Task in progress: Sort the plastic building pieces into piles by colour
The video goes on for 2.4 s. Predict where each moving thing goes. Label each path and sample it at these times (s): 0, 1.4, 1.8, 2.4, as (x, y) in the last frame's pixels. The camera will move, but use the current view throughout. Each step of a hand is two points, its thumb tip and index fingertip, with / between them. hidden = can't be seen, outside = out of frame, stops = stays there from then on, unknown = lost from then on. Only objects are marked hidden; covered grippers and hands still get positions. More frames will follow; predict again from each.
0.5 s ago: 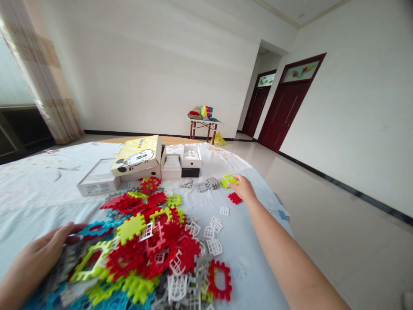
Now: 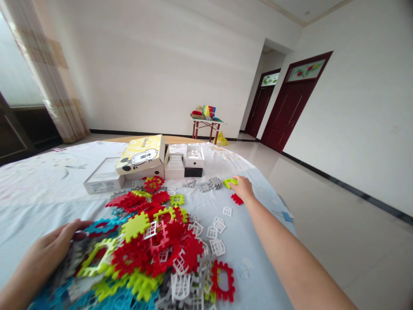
lime green solid piece: (177, 200) (209, 199) (236, 176) (239, 179)
right hand: (230, 183)/(232, 179) (215, 204)/(209, 192) (236, 181)/(238, 173) (238, 181)/(238, 176)

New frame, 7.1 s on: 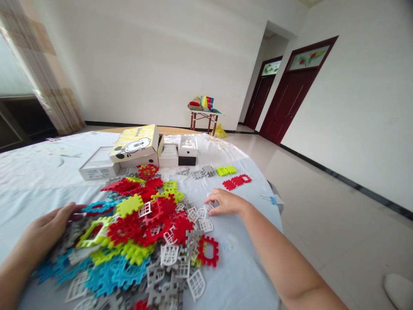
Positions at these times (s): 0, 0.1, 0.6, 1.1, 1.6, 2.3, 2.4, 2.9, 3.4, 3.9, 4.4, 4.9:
white window piece: (212, 204) (212, 205) (209, 192) stops
white window piece: (203, 212) (203, 212) (203, 212) (205, 208) (210, 197) stops
white arched window piece: (206, 225) (206, 225) (206, 225) (206, 225) (198, 217) (204, 209) (205, 209) (208, 204) stops
blue frame piece: hidden hidden hidden hidden hidden (180, 216) (180, 216) (179, 212) (178, 209) (178, 207) (174, 201) (174, 197)
red frame piece: (208, 251) (208, 251) (208, 251) (208, 251) (208, 251) (208, 251) (208, 251) (201, 260) (188, 238) stops
right hand: (211, 215)/(205, 205) (211, 216)/(207, 207) (213, 197)/(211, 191) (202, 221)/(196, 210) (198, 226)/(192, 219) (183, 224)/(178, 214) (187, 225)/(183, 211) (180, 269)/(179, 213) (170, 227)/(170, 203) (176, 212)/(180, 206) (177, 202)/(177, 201) (180, 197)/(179, 190)

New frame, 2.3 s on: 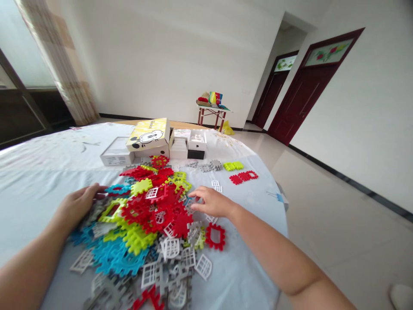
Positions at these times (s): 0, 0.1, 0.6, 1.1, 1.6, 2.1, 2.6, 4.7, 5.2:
blue frame piece: (191, 202) (191, 202) (189, 199) (188, 197) (187, 195) (184, 188) (185, 185) (246, 193) (246, 195)
red frame piece: (216, 236) (216, 236) (208, 242) (197, 222) stops
right hand: (192, 210)/(187, 201) (196, 211)/(192, 198) (189, 247)/(188, 200) (180, 211)/(180, 190) (185, 199)/(188, 195) (186, 190)/(186, 189) (190, 185)/(189, 179) (251, 198)/(239, 187) (190, 191)/(189, 180)

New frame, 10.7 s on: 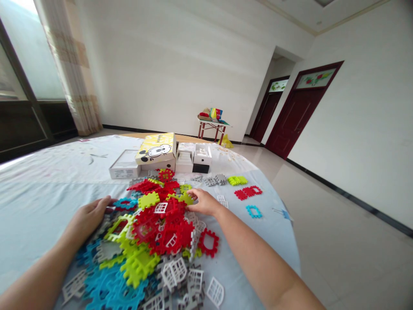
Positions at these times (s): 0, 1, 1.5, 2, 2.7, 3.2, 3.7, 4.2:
lime green solid piece: (188, 198) (206, 190) (246, 176) (242, 178) stops
lime green frame piece: (186, 188) (186, 188) (186, 188) (186, 188) (186, 189) (193, 192) (236, 177) (236, 179)
right hand: (186, 211)/(186, 194) (207, 196)/(208, 184) (246, 180)/(248, 174) (242, 177)/(243, 172) (187, 196)/(183, 187) (194, 199)/(194, 187) (234, 178)/(239, 177) (219, 185)/(218, 181)

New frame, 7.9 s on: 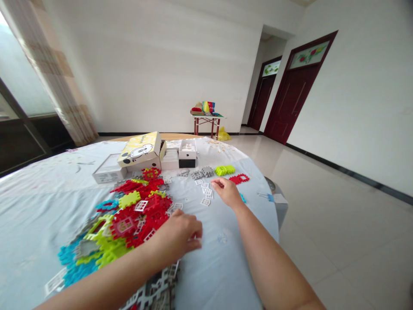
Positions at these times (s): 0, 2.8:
red frame piece: (196, 235) (240, 177)
left hand: (202, 248)/(198, 243) (88, 205)/(89, 207)
right hand: (213, 185)/(211, 183) (236, 174)/(238, 169)

